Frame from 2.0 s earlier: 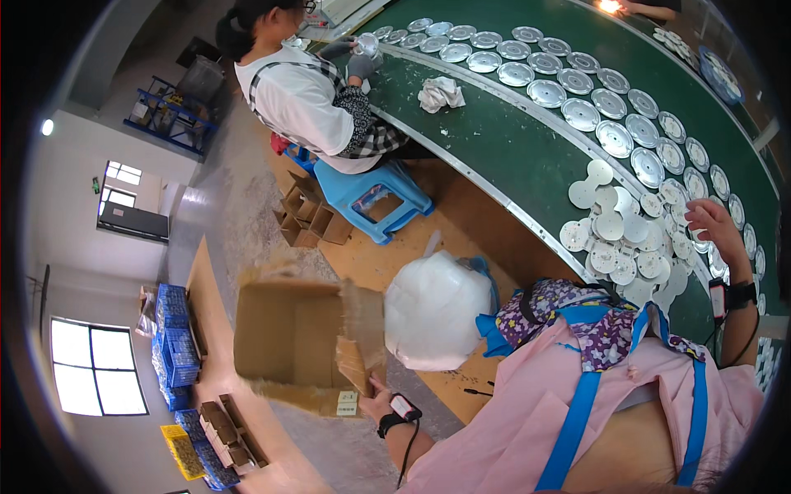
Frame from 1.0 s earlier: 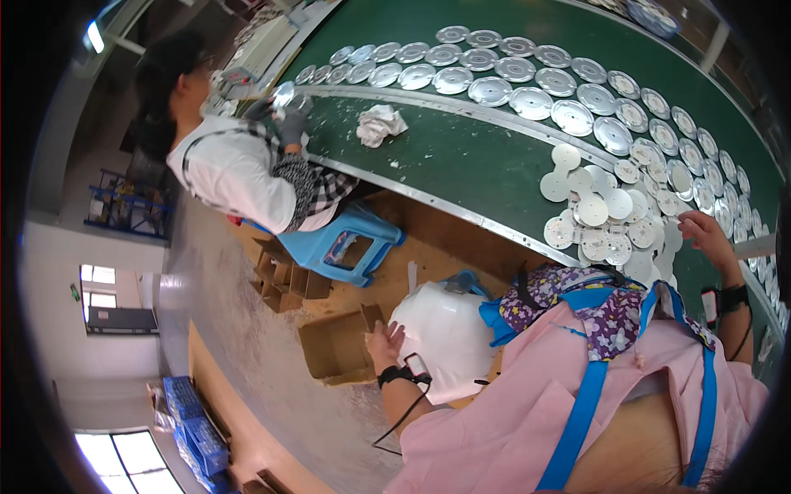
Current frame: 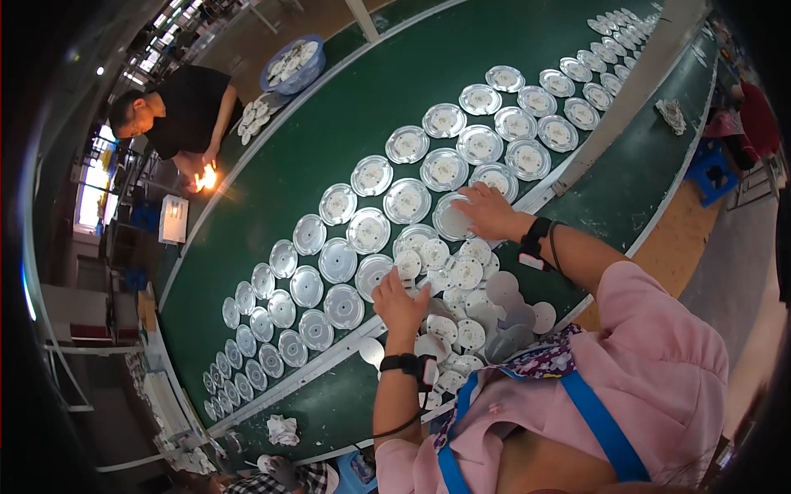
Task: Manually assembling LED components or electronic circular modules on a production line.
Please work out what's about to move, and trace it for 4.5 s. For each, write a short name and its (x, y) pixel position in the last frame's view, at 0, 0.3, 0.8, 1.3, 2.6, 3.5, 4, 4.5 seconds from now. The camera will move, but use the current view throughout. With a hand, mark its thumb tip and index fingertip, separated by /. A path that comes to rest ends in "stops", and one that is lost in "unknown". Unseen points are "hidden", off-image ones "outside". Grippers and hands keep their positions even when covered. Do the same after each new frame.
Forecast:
round grey-backed LED board: (454, 219) (462, 223) (525, 265) (532, 282) hidden hidden hidden hidden
round white LED board: hidden hidden hidden hidden hidden hidden (486, 332) (490, 305)
left hand: (423, 289)/(394, 270) (418, 292)/(398, 274) (450, 287)/(432, 275) (479, 294)/(471, 285) (483, 361)/(478, 345) (478, 452)/(457, 465) (488, 452)/(469, 462) (486, 458)/(472, 469)
right hand: (474, 228)/(457, 203) (474, 226)/(463, 208) (493, 247)/(491, 237) (505, 262)/(499, 248) (523, 334)/(498, 327) (539, 362)/(517, 363) (529, 337)/(526, 330) (500, 304)/(487, 295)

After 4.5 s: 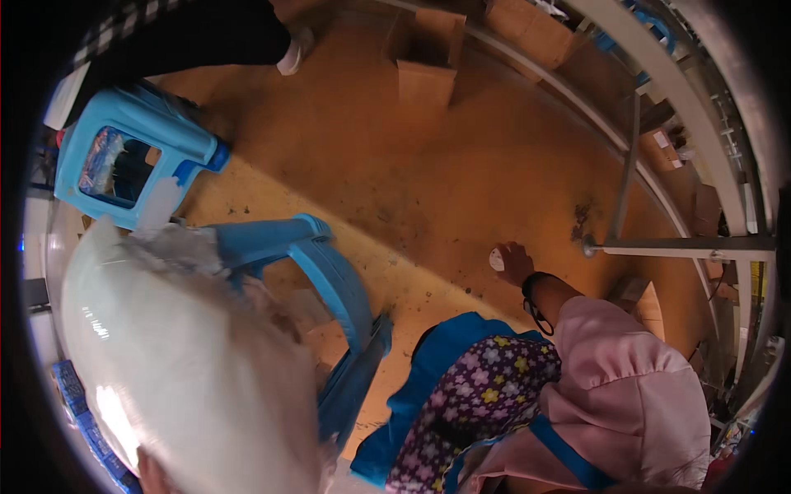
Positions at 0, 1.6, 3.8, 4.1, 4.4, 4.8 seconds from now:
round white LED board: (497, 259) (529, 313) hidden hidden hidden hidden
left hand: outside/(154, 464) outside unknown
right hand: (499, 275)/(504, 247) (523, 321)/(529, 296) unknown

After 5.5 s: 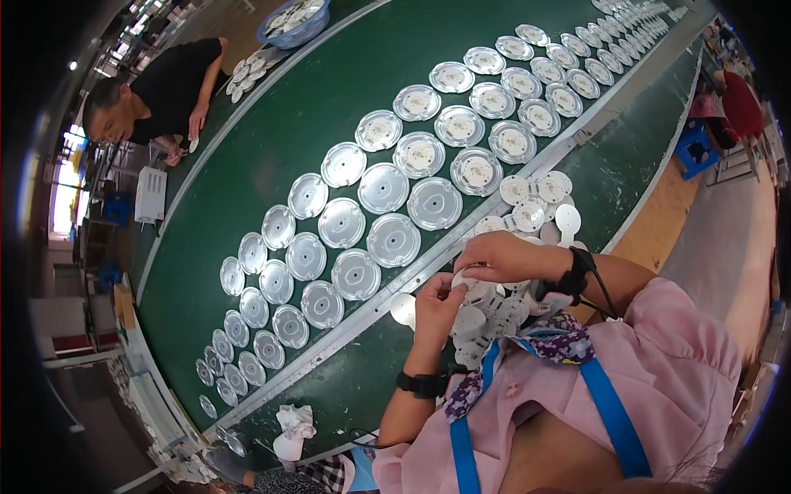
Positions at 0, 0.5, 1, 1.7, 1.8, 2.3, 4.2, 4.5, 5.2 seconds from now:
round white LED board: (463, 280) (445, 198) (432, 203) stops
left hand: (462, 284)/(459, 279) (437, 271)/(428, 264) (456, 246)/(442, 220) (465, 242)/(443, 217) stops
right hand: (468, 275)/(462, 267) (458, 196)/(460, 192) (459, 205)/(451, 195) (464, 218)/(450, 207) stops

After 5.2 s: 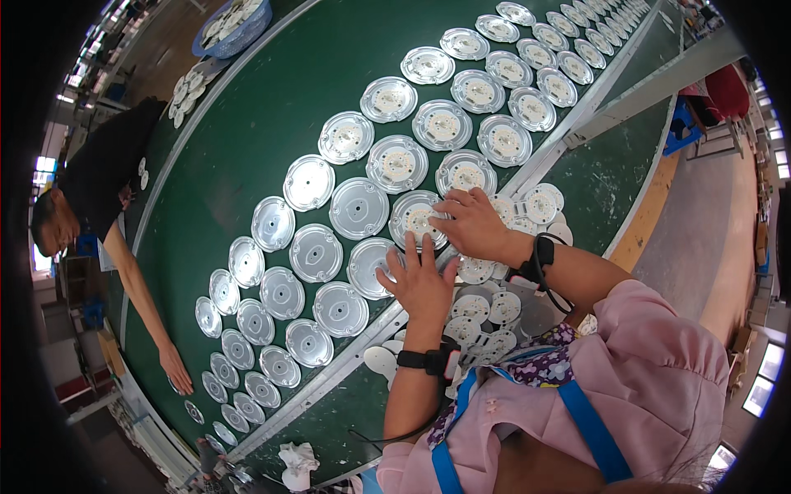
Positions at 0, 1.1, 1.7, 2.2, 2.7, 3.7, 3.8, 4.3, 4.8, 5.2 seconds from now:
round white LED board: hidden hidden (465, 294) (412, 275) (368, 213) stops
round white LED board: hidden hidden (454, 325) (377, 303) (379, 281) (388, 271) stops
right hand: (452, 233)/(435, 221) (531, 224)/(534, 206) (485, 290)/(477, 280) (407, 259)/(410, 265) (360, 200)/(365, 195) (391, 211)/(381, 202) stops

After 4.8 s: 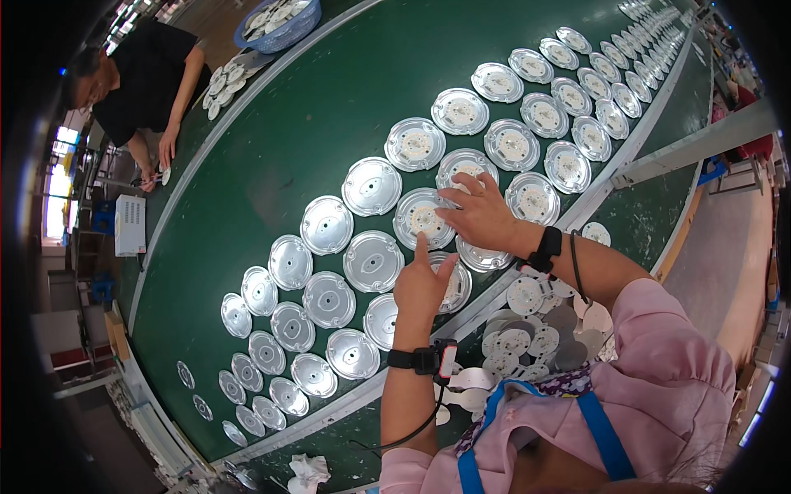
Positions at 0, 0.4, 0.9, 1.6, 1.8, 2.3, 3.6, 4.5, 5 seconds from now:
round white LED board: (449, 288) (449, 288) (448, 288) (399, 234) (388, 227) (371, 189) stops
left hand: (457, 258)/(419, 235) (457, 258)/(419, 236) (457, 258)/(419, 237) (390, 241)/(394, 239) (384, 236)/(391, 236) (396, 226)/(375, 203) (409, 218)/(380, 197) stops
right hand: (453, 223)/(444, 215) (453, 223)/(446, 215) (455, 224)/(445, 215) (411, 215)/(413, 212) (398, 213)/(398, 203) (376, 175)/(373, 166) (406, 189)/(393, 181) stops

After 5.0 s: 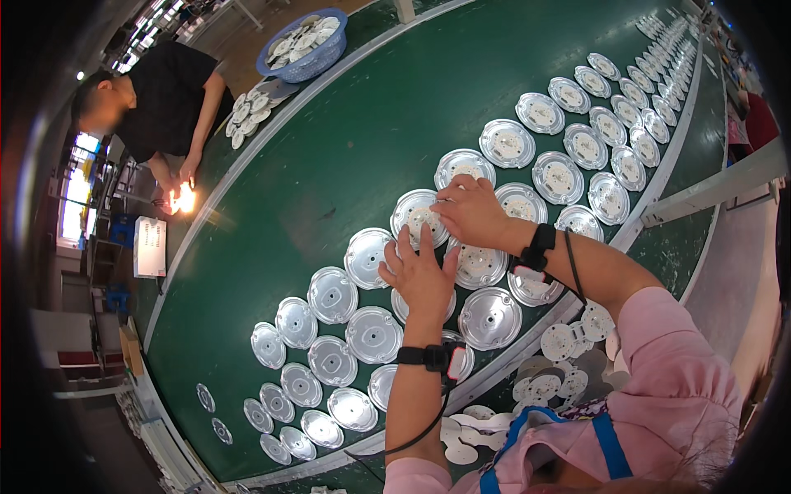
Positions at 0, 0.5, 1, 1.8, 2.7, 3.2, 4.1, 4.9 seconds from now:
strip of joined white LED boards: hidden (475, 422) (475, 422) (453, 423) (421, 463) (439, 463) (434, 441) (449, 457)
left hand: (454, 254)/(427, 230) (484, 432)/(454, 414) (486, 441)/(445, 422) (453, 433)/(422, 408) (374, 455)/(405, 427) (380, 459)/(412, 430) (415, 443)/(397, 408) (438, 435)/(452, 430)
right hand: (451, 222)/(439, 212) (528, 379)/(512, 360) (534, 396)/(514, 366) (494, 430)/(476, 404) (445, 480)/(433, 468) (445, 460)/(432, 425) (467, 416)/(466, 402) (480, 408)/(482, 413)

